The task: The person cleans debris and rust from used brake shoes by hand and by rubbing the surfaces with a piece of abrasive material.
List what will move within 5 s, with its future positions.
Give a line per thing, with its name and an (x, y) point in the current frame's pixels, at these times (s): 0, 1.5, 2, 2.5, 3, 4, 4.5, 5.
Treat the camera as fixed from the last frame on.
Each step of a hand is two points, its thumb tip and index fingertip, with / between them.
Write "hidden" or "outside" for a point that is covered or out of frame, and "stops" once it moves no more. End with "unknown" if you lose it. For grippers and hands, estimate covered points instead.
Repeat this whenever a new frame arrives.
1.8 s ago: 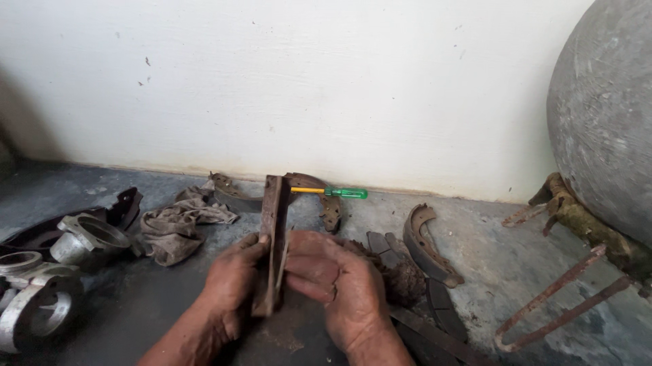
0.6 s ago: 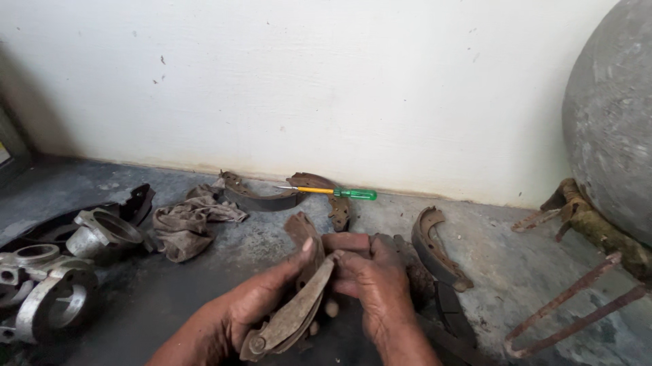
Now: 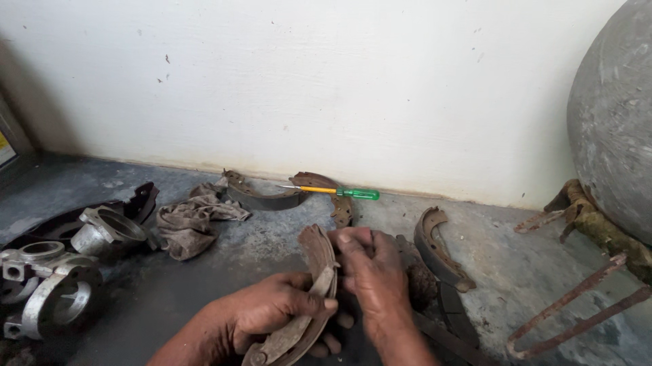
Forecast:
rusty curved brake shoe with attached lever: (309, 303) (312, 286) (302, 290) (292, 295) (296, 284) (293, 297) (291, 299) (294, 294)
reddish-brown piece of sandpaper: (349, 249) (344, 254) (344, 237) hidden hidden hidden hidden hidden
left hand: (329, 300)/(337, 303) (312, 288)/(295, 281) (301, 278)/(283, 277) (293, 265)/(287, 265) (293, 264)/(291, 265) (294, 275)/(293, 274) (296, 273)/(296, 272) (298, 268)/(297, 269)
right hand: (342, 231)/(347, 234) (339, 246)/(343, 247) (347, 247)/(341, 229) (313, 264)/(307, 245) outside/(307, 288) (290, 343)/(325, 257) (282, 308)/(323, 244) (274, 340)/(325, 254)

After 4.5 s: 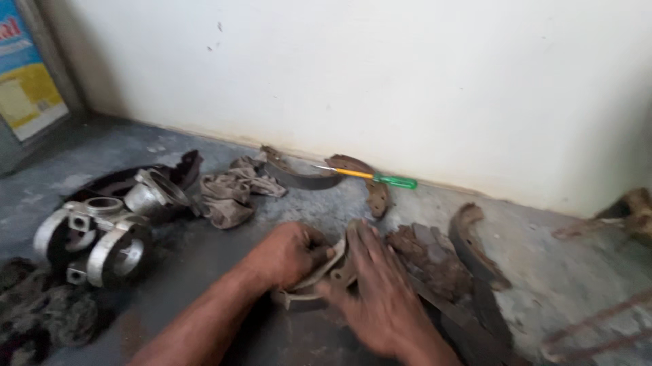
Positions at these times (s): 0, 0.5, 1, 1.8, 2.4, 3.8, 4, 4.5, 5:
rusty curved brake shoe with attached lever: (324, 277) (327, 273) (323, 260) (322, 274) (333, 269) (332, 273) (318, 278) (326, 271) (326, 273)
left hand: (330, 253)/(330, 251) (333, 248)/(330, 248) (300, 237)/(297, 225) (298, 315)/(295, 270) (300, 313)/(301, 278) (297, 319)/(290, 278) (292, 314)/(283, 276) (286, 315)/(280, 282) (293, 323)/(278, 294)
right hand: (319, 284)/(359, 228) (309, 314)/(363, 237) (315, 290)/(347, 221) (295, 337)/(345, 256) outside/(300, 274) (266, 363)/(302, 277) (284, 318)/(322, 256) (268, 345)/(311, 267) (269, 364)/(287, 299)

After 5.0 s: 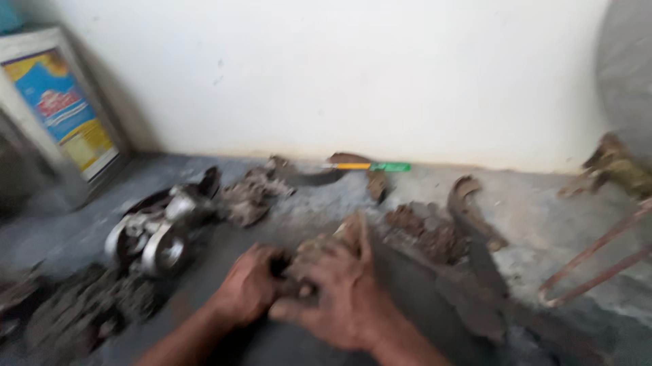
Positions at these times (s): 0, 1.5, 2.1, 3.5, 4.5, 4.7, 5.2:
left hand: (303, 291)/(291, 271) (302, 286)/(292, 269) (295, 287)/(291, 272) (294, 280)/(294, 261) (302, 288)/(291, 268) (300, 288)/(290, 273) (305, 286)/(288, 268)
right hand: (279, 313)/(296, 271) (276, 300)/(314, 241) (280, 291)/(318, 241) (280, 284)/(317, 234) (288, 269)/(321, 236) (268, 309)/(301, 253) (303, 270)/(317, 238)

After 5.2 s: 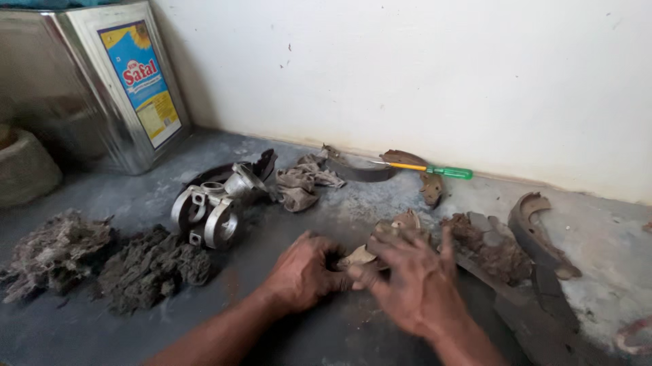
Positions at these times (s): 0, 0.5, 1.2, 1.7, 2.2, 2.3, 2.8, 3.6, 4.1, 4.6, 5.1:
rusty curved brake shoe with attached lever: (377, 250) (382, 256) (383, 247) (380, 257) (377, 256) (380, 255) (394, 254) (380, 259) stops
reddish-brown piece of sandpaper: hidden (381, 252) (353, 254) (415, 239) (375, 251) (383, 251) (434, 240) (383, 251) (420, 242) (383, 247) (427, 239)
left hand: (355, 286)/(337, 264) (353, 294)/(345, 269) (348, 282)/(338, 275) (354, 292)/(342, 270) (361, 292)/(353, 259) (365, 293)/(345, 237) (380, 277)/(378, 240) (377, 280)/(369, 248) (386, 282)/(367, 250) (388, 282)/(371, 247) (383, 282)/(363, 258)
right hand: (355, 269)/(370, 239) (400, 268)/(388, 249) (379, 292)/(361, 281) (414, 280)/(402, 260) (385, 282)/(373, 265) (399, 275)/(388, 257) (450, 247)/(437, 232) (397, 288)/(383, 265) (422, 265)/(414, 246) (403, 279)/(390, 260) (442, 247)/(430, 237)

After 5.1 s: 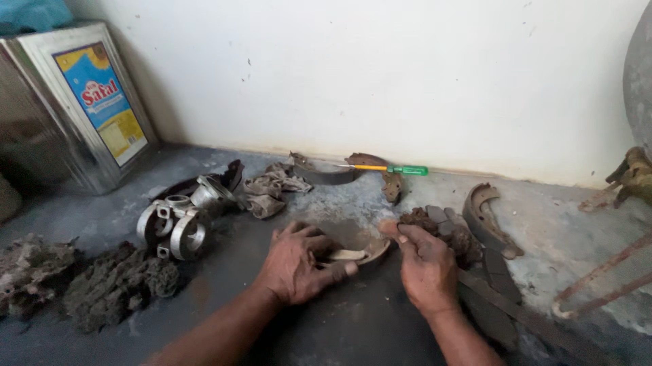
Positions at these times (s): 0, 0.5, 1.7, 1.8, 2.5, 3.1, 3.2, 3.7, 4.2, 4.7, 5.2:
rusty curved brake shoe with attached lever: (351, 254) (335, 253) (340, 256) (337, 255) (341, 236) (364, 243) (365, 239) (378, 243) (381, 243) (385, 248) (382, 240)
reddish-brown piece of sandpaper: (390, 229) (371, 240) (391, 248) (392, 251) (415, 274) (397, 272) (401, 268) (407, 277) (406, 282) (409, 267) (403, 266)
left hand: (350, 273)/(332, 253) (316, 222)/(280, 207) (355, 266)/(352, 232) (361, 267)/(357, 230) (334, 220)/(334, 231) (374, 204)/(348, 238) (374, 200)/(360, 230) (388, 206)/(362, 239) (396, 207)/(361, 241) (404, 215)/(371, 247) (398, 210)/(364, 241)
right hand: (403, 235)/(393, 227) (397, 242)/(386, 230) (403, 244)/(401, 245) (401, 245)/(404, 248) (424, 255)/(416, 239) (405, 238)/(402, 229) (403, 236)/(403, 227) (402, 232)/(400, 231) (407, 241)/(403, 232) (413, 232)/(409, 231) (409, 231)/(409, 230)

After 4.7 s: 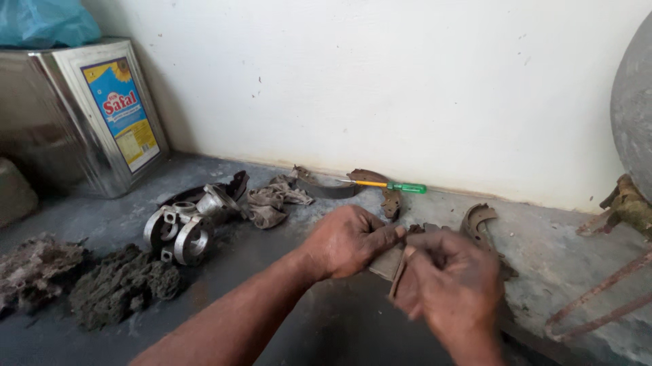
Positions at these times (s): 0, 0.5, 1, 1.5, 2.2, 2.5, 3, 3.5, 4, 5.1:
rusty curved brake shoe with attached lever: (383, 262) (380, 255) (379, 252) (381, 253) (364, 250) (368, 261) (374, 268) (374, 266) (378, 246) (395, 258)
reddish-brown piece of sandpaper: (405, 282) (400, 281) (395, 293) (395, 284) (395, 284) (396, 277) (402, 276) (404, 277) (414, 269) (417, 269)
left hand: (401, 232)/(370, 261) (396, 226)/(363, 256) (398, 223)/(364, 256) (401, 225)/(377, 252) (381, 221)/(370, 248) (382, 235)/(376, 247) (384, 245)/(384, 251) (395, 239)/(379, 254) (388, 213)/(371, 236) (408, 229)/(395, 249)
right hand: (410, 248)/(406, 247) (407, 247)/(407, 247) (398, 256)/(395, 256) (402, 251)/(399, 250) (406, 254)/(412, 236) (402, 249)/(405, 238) (404, 239)/(407, 234) (406, 241)/(405, 235) (415, 239)/(409, 239) (421, 241)/(418, 245)

